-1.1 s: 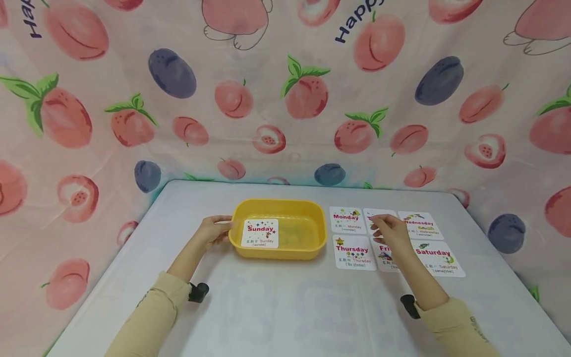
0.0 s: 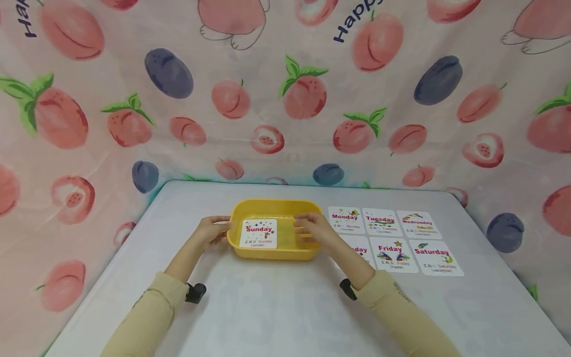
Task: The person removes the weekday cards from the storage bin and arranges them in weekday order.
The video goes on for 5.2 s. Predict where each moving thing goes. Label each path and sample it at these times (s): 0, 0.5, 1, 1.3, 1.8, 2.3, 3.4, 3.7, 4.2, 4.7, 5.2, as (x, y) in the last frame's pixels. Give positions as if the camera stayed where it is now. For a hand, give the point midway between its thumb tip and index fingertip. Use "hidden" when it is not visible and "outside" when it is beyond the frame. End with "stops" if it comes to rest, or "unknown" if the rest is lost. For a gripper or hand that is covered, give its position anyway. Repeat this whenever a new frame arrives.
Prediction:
white Sunday flashcard: (259, 233) (259, 233) (259, 233) (255, 233) (256, 231) (255, 230) (257, 220) (264, 216) (277, 225) (305, 260) (341, 293)
right hand: (297, 218) (282, 222) (280, 224) (276, 223) (274, 224) (272, 225) (277, 215) (284, 211) (298, 217) (325, 248) (356, 279)

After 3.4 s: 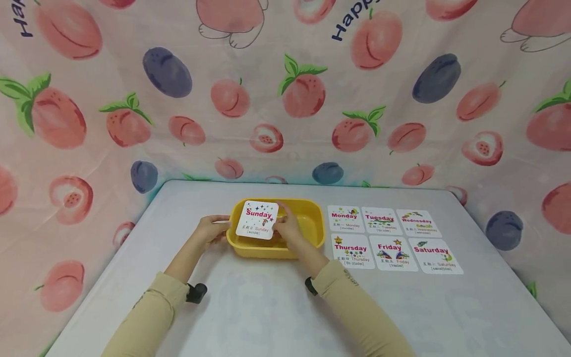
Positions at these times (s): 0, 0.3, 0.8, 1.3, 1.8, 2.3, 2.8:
white Sunday flashcard: (257, 219) (264, 215) (277, 224) (305, 259) (341, 291) (356, 295) hidden
right hand: (277, 214) (284, 210) (297, 216) (325, 247) (356, 277) (369, 282) unknown

